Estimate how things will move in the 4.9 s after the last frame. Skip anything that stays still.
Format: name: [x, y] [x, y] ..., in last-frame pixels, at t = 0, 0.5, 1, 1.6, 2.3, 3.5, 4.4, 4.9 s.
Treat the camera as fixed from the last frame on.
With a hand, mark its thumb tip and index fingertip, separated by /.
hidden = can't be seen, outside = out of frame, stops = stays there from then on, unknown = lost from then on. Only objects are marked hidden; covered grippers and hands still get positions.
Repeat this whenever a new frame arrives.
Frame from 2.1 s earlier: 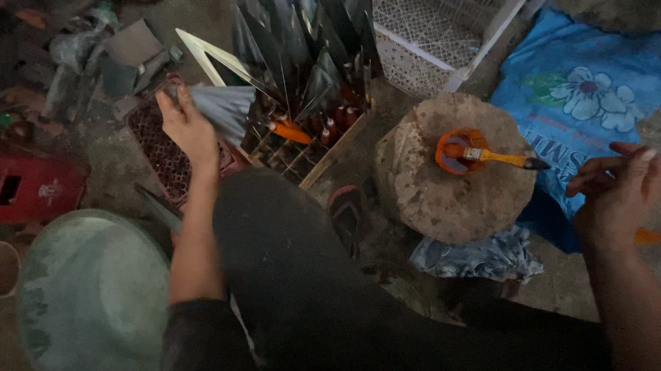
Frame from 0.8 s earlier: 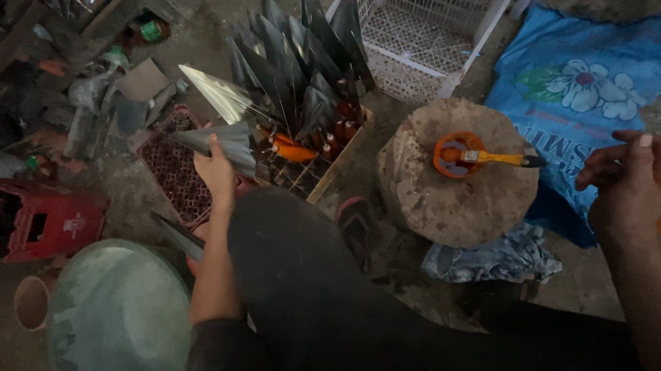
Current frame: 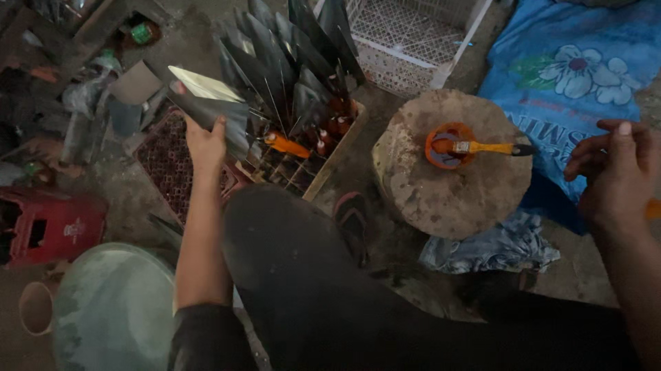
steel trowel with orange handle: [231, 124] [225, 126] [219, 116] [224, 116] [248, 113] [249, 124] hidden hidden
left hand: [223, 117]/[183, 90] [209, 128]/[197, 111] [190, 112]/[185, 101] [202, 112]/[187, 100] [231, 121]/[217, 110] [251, 125]/[205, 111] unknown
right hand: [620, 132]/[604, 134] [616, 132]/[600, 131] [592, 134]/[583, 133] [589, 132]/[581, 139] [594, 126]/[586, 129] [542, 100]/[546, 106] [570, 221]/[587, 233] [566, 267]/[580, 245]

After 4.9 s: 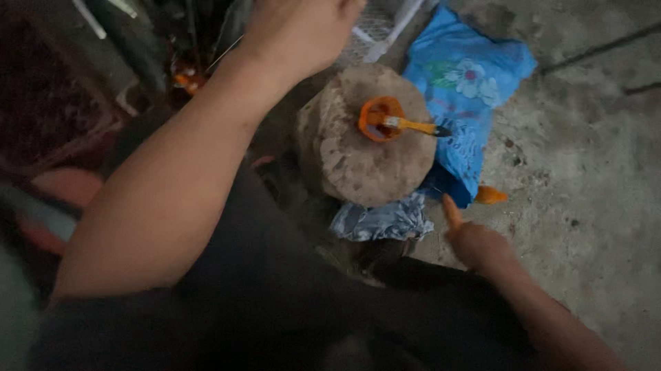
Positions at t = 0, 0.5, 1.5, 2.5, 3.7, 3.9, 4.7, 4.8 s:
steel trowel with orange handle: [448, 204] [421, 169] outside [348, 33] [340, 35] [345, 39] [352, 35] [351, 36]
paintbrush with yellow handle: [409, 125] [409, 125] [409, 125] [431, 113] [420, 123] [411, 126] [422, 113] [421, 115]
right hand: [449, 231]/[458, 215] [581, 197]/[579, 201] [409, 153]/[407, 160] [465, 118]/[452, 118] [427, 125]/[432, 124] [412, 125]/[419, 122] [453, 113]/[447, 113] [454, 112]/[447, 112]

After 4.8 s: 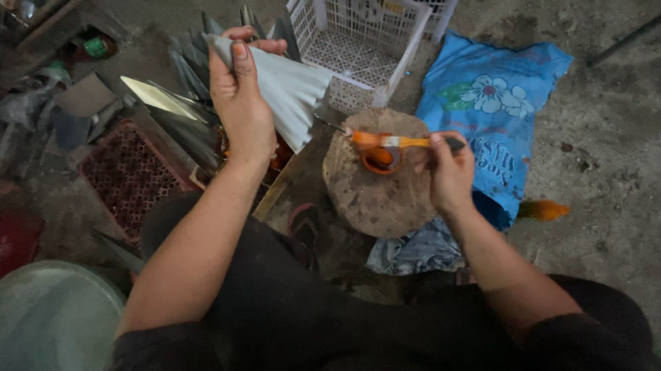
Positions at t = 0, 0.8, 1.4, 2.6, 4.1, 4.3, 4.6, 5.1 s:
steel trowel with orange handle: [299, 100] [305, 114] [320, 121] [319, 113] [331, 106] [331, 104] [345, 101] [344, 101]
paintbrush with yellow handle: [409, 142] [403, 152] [418, 132] [400, 152] [398, 154] [407, 150] [422, 135] [414, 143]
left hand: [238, 48]/[253, 32] [263, 46]/[265, 46] [290, 52]/[268, 48] [267, 44]/[252, 38] [260, 34]/[265, 51] [270, 52]/[276, 27] [300, 39]/[291, 32] [304, 40]/[288, 35]
right hand: [439, 132]/[434, 134] [407, 147]/[413, 144] [451, 129]/[442, 131] [402, 155]/[410, 150] [401, 153]/[409, 151] [418, 142]/[420, 144] [450, 128]/[444, 130] [437, 134]/[433, 137]

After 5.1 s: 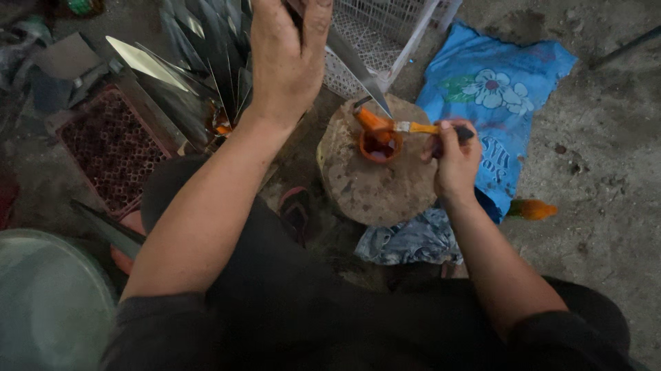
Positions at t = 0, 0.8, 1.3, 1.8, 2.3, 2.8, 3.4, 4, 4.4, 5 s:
steel trowel with orange handle: [362, 74] [359, 76] [363, 60] [362, 58] [351, 55] [337, 57] [309, 86] [310, 86] [309, 88] [317, 88]
paintbrush with yellow handle: [422, 128] [414, 138] [421, 134] [432, 122] [433, 121] [408, 142] [429, 127] [429, 135] [422, 140] [412, 141]
left hand: [326, 1]/outside outside outside outside outside outside outside/[292, 11] outside/[282, 9] outside/[278, 10] [275, 3]/outside
right hand: [447, 120]/[443, 124] [423, 134]/[428, 136] [439, 127]/[438, 131] [467, 119]/[458, 122] [466, 122]/[457, 125] [412, 142]/[419, 140] [461, 121]/[453, 123] [458, 130]/[452, 133] [445, 134]/[441, 136] [416, 136]/[420, 138]

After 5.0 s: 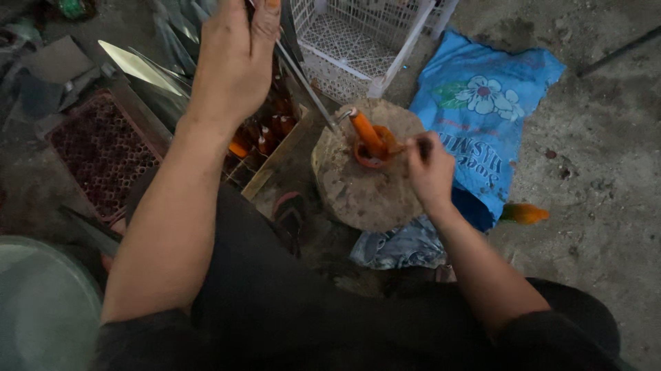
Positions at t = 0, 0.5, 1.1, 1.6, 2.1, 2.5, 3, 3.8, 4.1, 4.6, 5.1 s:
steel trowel with orange handle: [312, 93] [320, 94] [328, 87] [332, 80] [342, 72] [342, 74] [328, 78] [319, 76] [267, 97] [205, 120] [223, 120]
paintbrush with yellow handle: [404, 146] [422, 121] [395, 150] [419, 132] [415, 122] [407, 135] [402, 146] stops
left hand: [272, 9]/[273, 3] [279, 15]/outside outside/[277, 14] outside/[266, 13] outside/[300, 8] outside/[301, 7] outside outside unknown
right hand: [408, 141]/[412, 143] [454, 122]/[445, 122] [398, 154]/[406, 151] [447, 126]/[442, 129] [446, 121]/[439, 123] [433, 132]/[427, 133] [410, 145]/[414, 146] [460, 143]/[444, 143] [524, 146]/[497, 148] [532, 138]/[512, 128] [520, 137]/[505, 129]

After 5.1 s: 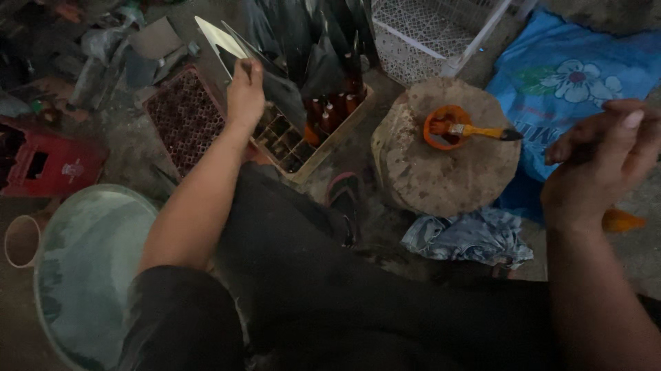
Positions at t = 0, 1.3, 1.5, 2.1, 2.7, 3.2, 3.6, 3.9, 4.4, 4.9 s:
steel trowel with orange handle: [286, 101] [248, 90] [248, 90] [248, 90] [248, 90] [248, 90] [248, 90] [248, 90] hidden hidden
steel trowel with orange handle: hidden hidden hidden hidden hidden [513, 234] [628, 148] [400, 75] [318, 62] [332, 64]
left hand: [258, 65]/[254, 62] [320, 114]/[299, 115] [315, 112]/[304, 104] [324, 111]/[306, 97] [336, 105]/[322, 94] [373, 110]/[361, 99] [365, 19]/[386, 14] outside outside outside
right hand: [623, 125]/[602, 117] [513, 161]/[513, 166] [522, 130]/[524, 135] [506, 122]/[511, 126] [491, 175]/[498, 177] [509, 252]/[494, 260] [475, 278]/[476, 252] [452, 254]/[426, 250] [453, 185]/[467, 184] [480, 134]/[485, 134]

